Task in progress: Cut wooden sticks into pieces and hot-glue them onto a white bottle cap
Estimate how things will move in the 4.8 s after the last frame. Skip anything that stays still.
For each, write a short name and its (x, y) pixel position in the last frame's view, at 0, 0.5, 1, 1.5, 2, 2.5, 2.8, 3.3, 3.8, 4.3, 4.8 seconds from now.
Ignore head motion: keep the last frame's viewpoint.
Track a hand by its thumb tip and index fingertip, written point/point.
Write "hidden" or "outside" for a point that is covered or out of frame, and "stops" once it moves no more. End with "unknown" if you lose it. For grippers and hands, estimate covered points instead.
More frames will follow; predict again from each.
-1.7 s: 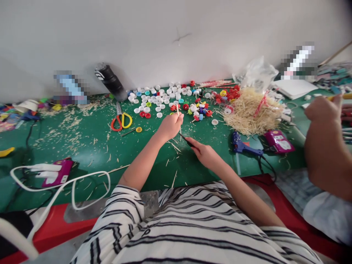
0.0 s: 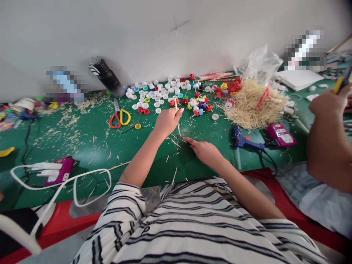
long wooden stick: (178, 118) (179, 118) (179, 118) (180, 119) (181, 111) (175, 103) (176, 116) (175, 119) (172, 109) (172, 114) (176, 119)
red and black utility knife: (189, 143) (189, 137) (191, 139) (190, 140) (190, 145) (190, 142) (196, 135) (191, 138) stops
left hand: (184, 109)/(176, 120) (187, 111)/(178, 121) (186, 109)/(176, 120) (189, 110)/(177, 121) (189, 97)/(177, 113) (184, 91)/(174, 107) (184, 108)/(175, 118) (181, 112)/(175, 121) (177, 97)/(171, 110) (180, 103)/(172, 117) (183, 109)/(173, 122)
right hand: (193, 146)/(185, 138) (191, 140)/(184, 131) (192, 143)/(185, 132) (193, 144)/(186, 133) (192, 146)/(185, 137) (193, 144)/(186, 135) (198, 140)/(191, 130) (192, 140)/(182, 131) (191, 142)/(183, 136) (195, 143)/(184, 135) (191, 141)/(182, 134)

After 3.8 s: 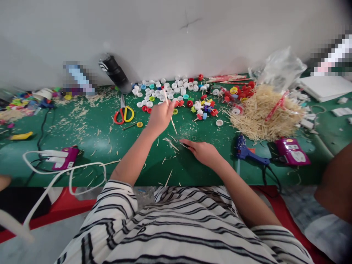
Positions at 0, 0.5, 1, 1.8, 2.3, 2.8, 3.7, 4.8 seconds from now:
long wooden stick: (171, 112) (170, 117) (174, 123) (166, 112) (175, 125) stops
left hand: (176, 100)/(170, 113) (179, 107)/(170, 119) (183, 113)/(171, 125) (174, 99)/(168, 114) (182, 114)/(175, 127) unknown

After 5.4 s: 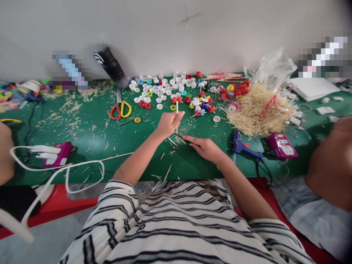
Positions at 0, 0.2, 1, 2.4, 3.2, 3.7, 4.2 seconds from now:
long wooden stick: (177, 121) (175, 113) (176, 119) (180, 120) (174, 115) (176, 121) (178, 120)
left hand: (185, 112)/(178, 126) (178, 99)/(177, 118) (184, 110)/(177, 123) (188, 111)/(179, 124) (181, 108)/(175, 119) (182, 110)/(178, 124) (183, 105)/(177, 121)

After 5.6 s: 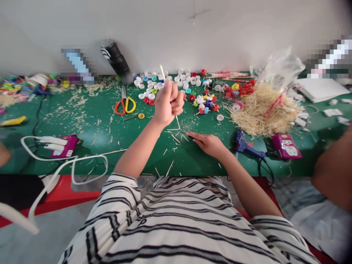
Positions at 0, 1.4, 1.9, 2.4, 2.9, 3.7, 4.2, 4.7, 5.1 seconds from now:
long wooden stick: (171, 98) (189, 136) (188, 138) (188, 140) (198, 144) (177, 123) (171, 123) (177, 148) (182, 155)
red and black utility knife: (194, 139) (200, 133) (202, 134) (202, 132) (204, 130) (189, 130) (201, 135) (189, 146) (191, 149)
left hand: (160, 76)/(170, 97) (159, 183)/(163, 178) (157, 187)/(160, 186) (167, 158)/(169, 156) (187, 173)/(189, 159) (178, 107)/(191, 111) (158, 113)/(162, 131) (181, 151)/(177, 159) (193, 158)/(187, 165)
right hand: (195, 139)/(187, 132) (199, 139)/(196, 138) (200, 139)/(197, 138) (200, 139)/(197, 139) (205, 138)/(202, 138) (189, 136)/(185, 138) (201, 139)/(200, 126) (191, 150)/(184, 142) (192, 153)/(186, 145)

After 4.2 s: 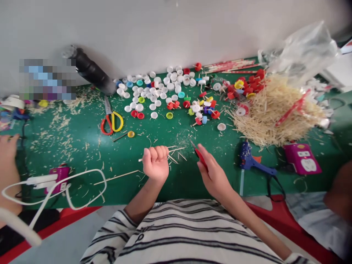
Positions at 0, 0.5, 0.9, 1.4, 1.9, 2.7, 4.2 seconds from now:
long wooden stick: (162, 154) (174, 178) (180, 184) (186, 173) (182, 176) (178, 181) (178, 182)
red and black utility knife: (200, 157) (188, 167) (190, 170) (190, 167) (195, 166) stops
left hand: (144, 148)/(154, 164) (178, 186)/(175, 189) (192, 190)/(187, 194) (190, 190)/(188, 176) (186, 187)/(185, 182) (180, 195)/(179, 198) (181, 191)/(181, 194)
right hand: (200, 163)/(198, 145) (190, 172)/(183, 161) (192, 175)/(185, 165) (194, 174)/(188, 166) (199, 172)/(193, 164) (197, 171)/(192, 162) (196, 172)/(191, 162)

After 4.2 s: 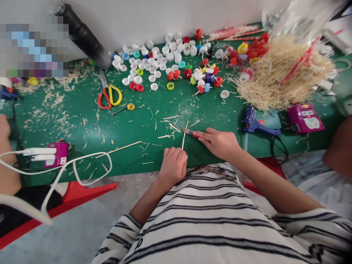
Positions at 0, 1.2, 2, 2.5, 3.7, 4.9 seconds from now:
long wooden stick: (182, 149) (180, 155) (188, 137) (188, 136) (186, 131) (183, 145)
red and black utility knife: (197, 136) (198, 135) (201, 126) (203, 125) (198, 124) (199, 121)
left hand: (186, 157)/(185, 161) (180, 170)/(181, 176) (192, 142)/(192, 146) (191, 142)/(190, 147) (190, 134)/(190, 138) (186, 151)/(186, 156)
right hand: (200, 138)/(194, 132) (201, 138)/(195, 131) (204, 129)/(198, 124) (204, 128)/(198, 122) (199, 125)/(193, 118) (200, 122)/(195, 115)

